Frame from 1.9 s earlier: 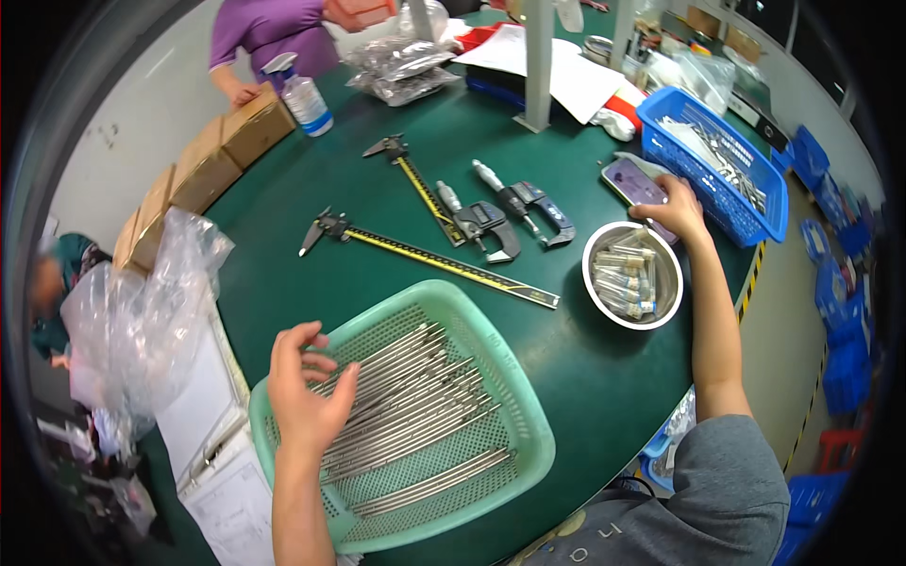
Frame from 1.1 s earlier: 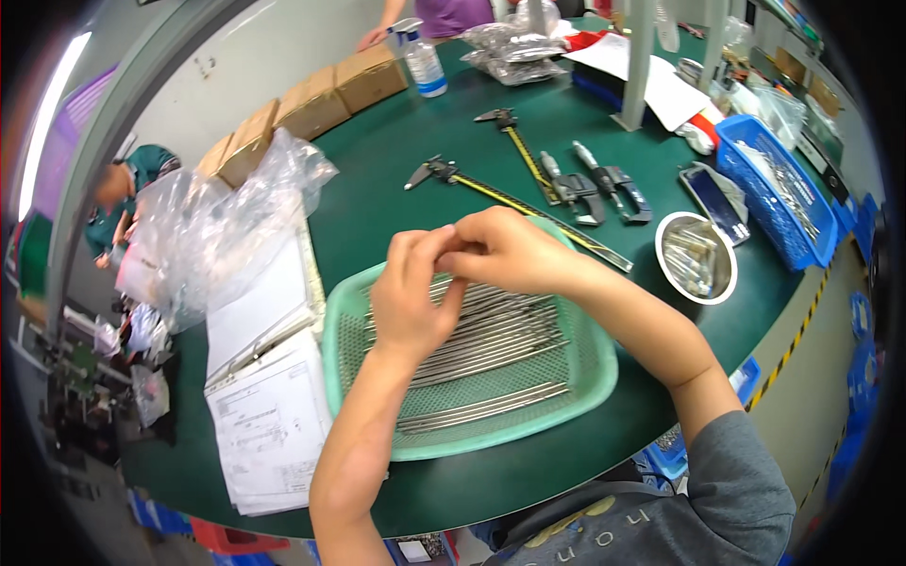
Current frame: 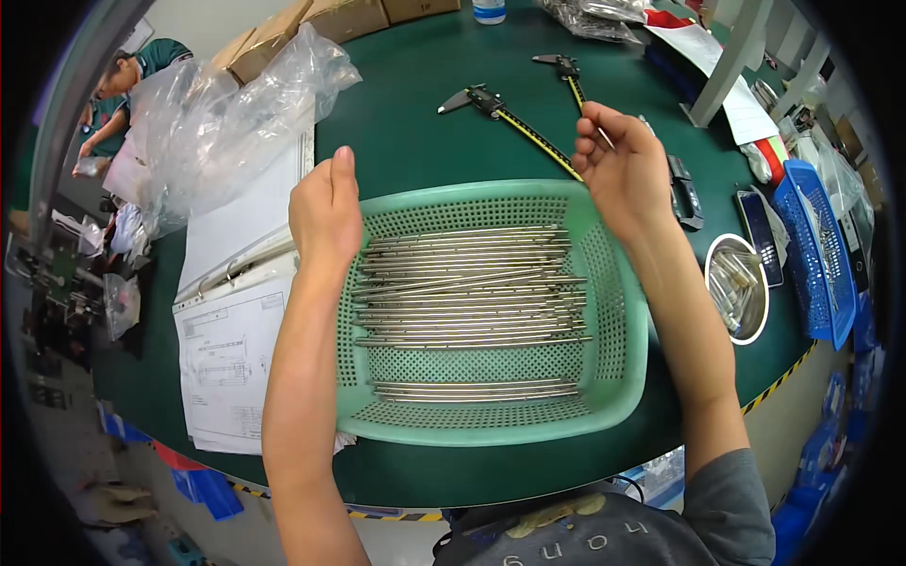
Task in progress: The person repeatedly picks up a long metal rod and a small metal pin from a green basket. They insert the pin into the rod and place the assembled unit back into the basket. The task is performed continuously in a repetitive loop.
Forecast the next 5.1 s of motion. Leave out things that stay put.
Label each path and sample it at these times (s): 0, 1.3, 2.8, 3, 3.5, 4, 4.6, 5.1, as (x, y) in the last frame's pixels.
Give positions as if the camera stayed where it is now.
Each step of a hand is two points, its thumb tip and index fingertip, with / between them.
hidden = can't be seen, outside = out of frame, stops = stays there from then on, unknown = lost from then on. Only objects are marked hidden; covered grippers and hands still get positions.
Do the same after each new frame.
small metal pin: (604, 136) hidden (589, 128) (578, 132) (570, 130) (566, 145) hidden hidden
long metal rod: hidden hidden (482, 301) (482, 301) (482, 301) (488, 291) (478, 271) (478, 260)
left hand: (342, 149)/(347, 196) (500, 247)/(495, 239) (391, 172)/(387, 200) (419, 209)/(412, 208) (465, 263)/(465, 254) (523, 305)/(523, 296) (503, 202)/(506, 185) (479, 224)/(475, 206)
right hand: (605, 114)/(579, 108) (557, 205)/(555, 201) (593, 146)/(582, 122) (587, 145)/(573, 119) (579, 139)/(563, 119) (578, 149)/(556, 134) (568, 134)/(548, 128) (515, 151)/(491, 131)

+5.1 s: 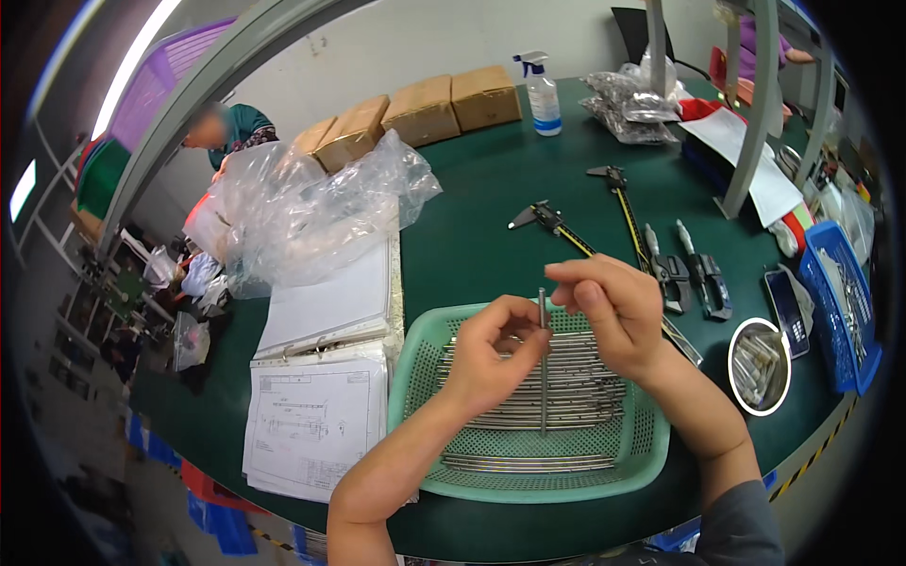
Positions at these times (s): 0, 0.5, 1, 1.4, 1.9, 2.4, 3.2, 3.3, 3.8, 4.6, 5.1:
small metal pin: hidden (542, 304) (546, 303) (539, 301) (542, 309) (542, 320) (540, 338) (540, 338) (533, 341) (523, 347) (531, 341)
long metal rod: (544, 361) (547, 358) (550, 359) (550, 353) (540, 348) (548, 353) (496, 324) (500, 325) (502, 322) (507, 323) (524, 310)
left hand: (545, 333)/(543, 320) (530, 326)/(534, 310) (535, 327)/(537, 313) (536, 331)/(536, 317) (517, 318)/(520, 304) (522, 325)/(526, 309) (433, 279)/(438, 265) (440, 278)/(444, 265) (456, 278)/(462, 266) (455, 276)/(463, 265) (517, 316)/(525, 307)
right hand: (574, 286)/(558, 271) (561, 300)/(548, 297) (560, 299)/(548, 295) (552, 305)/(561, 305) (560, 312)/(570, 313) (545, 321)/(562, 325) (560, 332)/(579, 337) (559, 333)/(576, 337) (561, 331)/(574, 334) (542, 342)/(547, 345) (544, 330)/(552, 330)

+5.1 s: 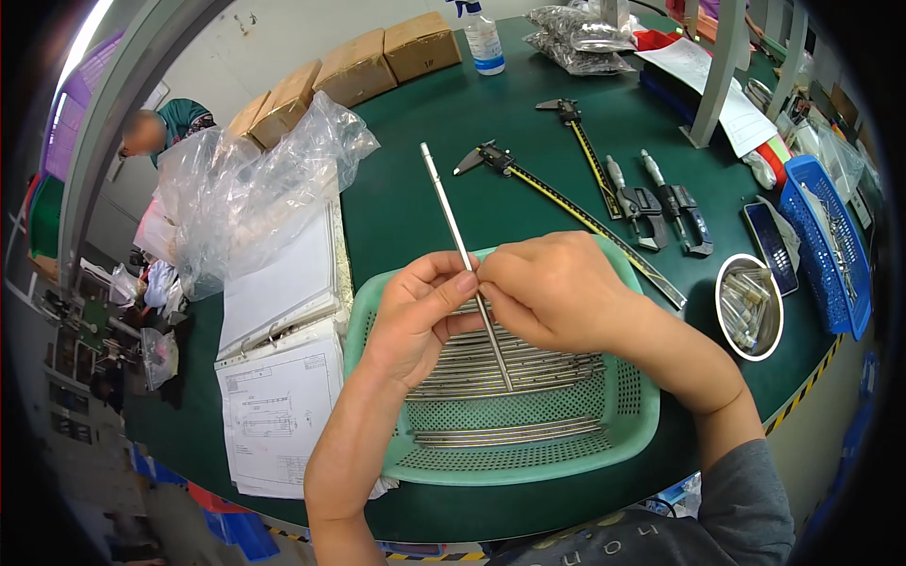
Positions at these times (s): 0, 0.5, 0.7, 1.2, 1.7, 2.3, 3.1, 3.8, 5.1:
small metal pin: (483, 301) (492, 294) (489, 291) (498, 297) hidden hidden (560, 193) (573, 175) (532, 215)
long metal rod: (469, 266) (422, 248) (427, 249) (418, 247) (417, 247) (404, 242) hidden hidden hidden
long metal rod: hidden hidden hidden hidden hidden hidden (505, 353) (501, 277) (494, 293)
left hand: (463, 273)/(473, 260) (430, 259)/(436, 245) (432, 262)/(439, 249) (421, 257)/(427, 243) (417, 253)/(424, 240) (403, 247)/(411, 236) (471, 367)/(476, 360) (500, 282)/(505, 285) (493, 301)/(493, 298)
right hand: (497, 286)/(507, 285) (518, 280)/(522, 282) (510, 282)/(525, 283) (522, 286)/(538, 288) (513, 303)/(522, 301) (508, 319)/(524, 314) (631, 223)/(635, 224) (600, 181)/(611, 192) (547, 219)/(567, 242)

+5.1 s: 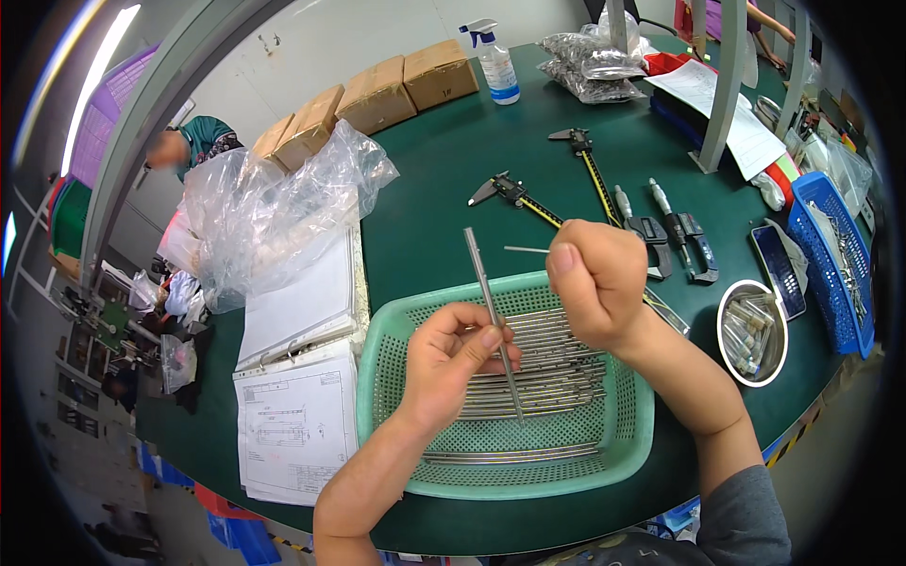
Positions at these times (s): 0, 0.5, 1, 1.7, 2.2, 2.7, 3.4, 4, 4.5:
small metal pin: (528, 250) hidden hidden (508, 270) (485, 329) (481, 335) (494, 345) hidden hidden
long metal rod: (495, 321) (464, 319) (468, 338) (474, 319) (460, 314) (459, 311) (450, 310) (423, 339) (455, 312)
left hand: (494, 328)/(495, 325) (470, 331)/(469, 326) (461, 329)/(461, 324) (468, 314)/(469, 309) (439, 299)/(450, 293) (437, 294)/(449, 290) (418, 288)/(430, 280) (380, 304)/(386, 286) (431, 302)/(429, 266)
right hand: (542, 255)/(560, 275) (513, 287)/(523, 284) (483, 289)/(514, 295) (529, 268)/(544, 279) (511, 327)/(531, 324) (505, 334)/(525, 329) (512, 337)/(534, 332) (464, 357)/(485, 342) (480, 321)/(486, 311)

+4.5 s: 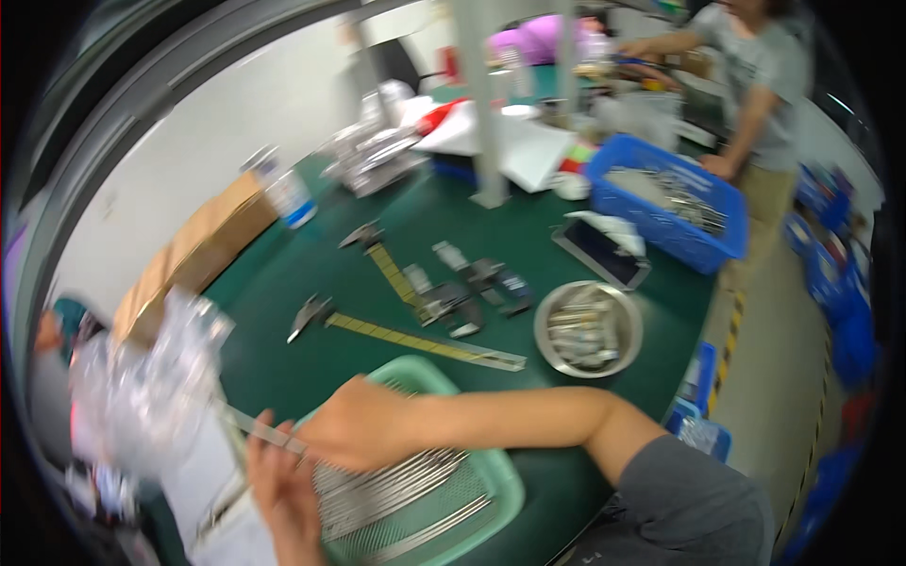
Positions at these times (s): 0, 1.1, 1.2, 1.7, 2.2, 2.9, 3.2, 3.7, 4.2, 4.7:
small metal pin: hidden (320, 453) (324, 449) (318, 457) (327, 461) (325, 462) (321, 440) (314, 397) (304, 410) (299, 374)
long metal rod: (300, 449) (260, 436) (266, 435) (259, 440) (258, 444) (257, 444) (258, 439) (361, 432) hidden hidden
long metal rod: hidden hidden hidden hidden hidden hidden hidden hidden (388, 511) (378, 477)
left hand: (273, 449)/(266, 417) (284, 441)/(290, 431) (281, 443)/(286, 431) (275, 447)/(282, 435) (268, 447)/(274, 435) (266, 445)/(274, 436) (269, 440)/(277, 433) (329, 458)/(330, 454) (393, 517)/(387, 508) (375, 491)/(372, 486)
right hand: (322, 449)/(324, 438) (328, 431)/(326, 429) (329, 436)/(328, 432) (327, 446)/(325, 442) (331, 444)/(333, 441) (332, 452)/(333, 447) (336, 454)/(334, 449) (322, 381)/(324, 381) (312, 397)/(314, 393) (319, 356)/(322, 356)

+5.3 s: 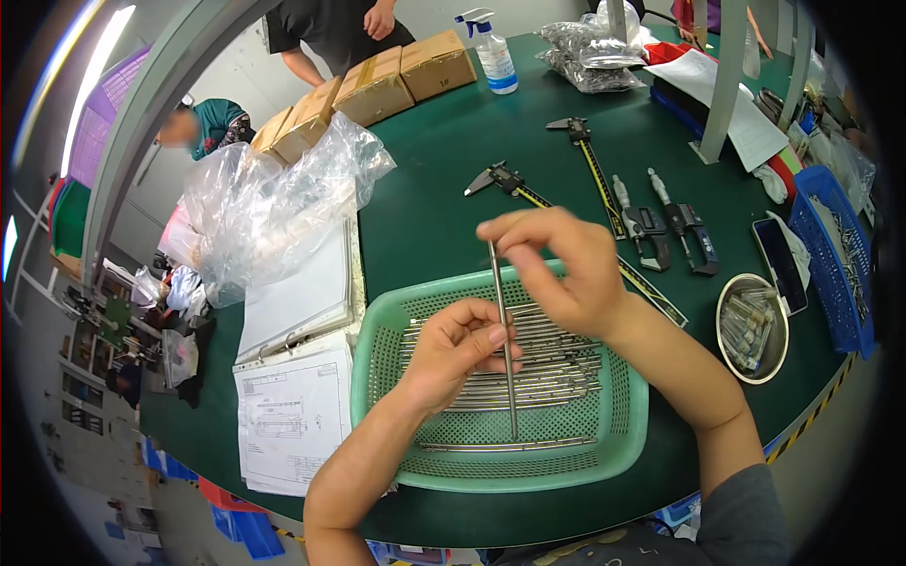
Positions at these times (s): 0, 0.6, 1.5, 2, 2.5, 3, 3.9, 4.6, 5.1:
small metal pin: (484, 241) (498, 253) (491, 253) (488, 272) (488, 286) (489, 299) (480, 312) (478, 337) (476, 353)
long metal rod: (505, 337) (502, 333) (496, 329) (490, 328) (494, 323) (477, 319) (462, 316) (460, 310) (404, 304)
left hand: (500, 329)/(505, 321) (500, 337)/(505, 328) (492, 332)/(495, 324) (486, 328)/(490, 321) (489, 330)/(488, 320) (472, 320)/(476, 312) (453, 311)/(461, 305) (450, 305)/(457, 297) (369, 289)/(379, 272)
right hand: (518, 243)/(513, 234) (519, 243)/(523, 240) (520, 250)/(525, 250) (510, 269)/(521, 267) (498, 279)/(521, 285) (512, 289)/(535, 298) (501, 301)/(529, 306) (487, 309)/(510, 306) (499, 344)/(521, 339)

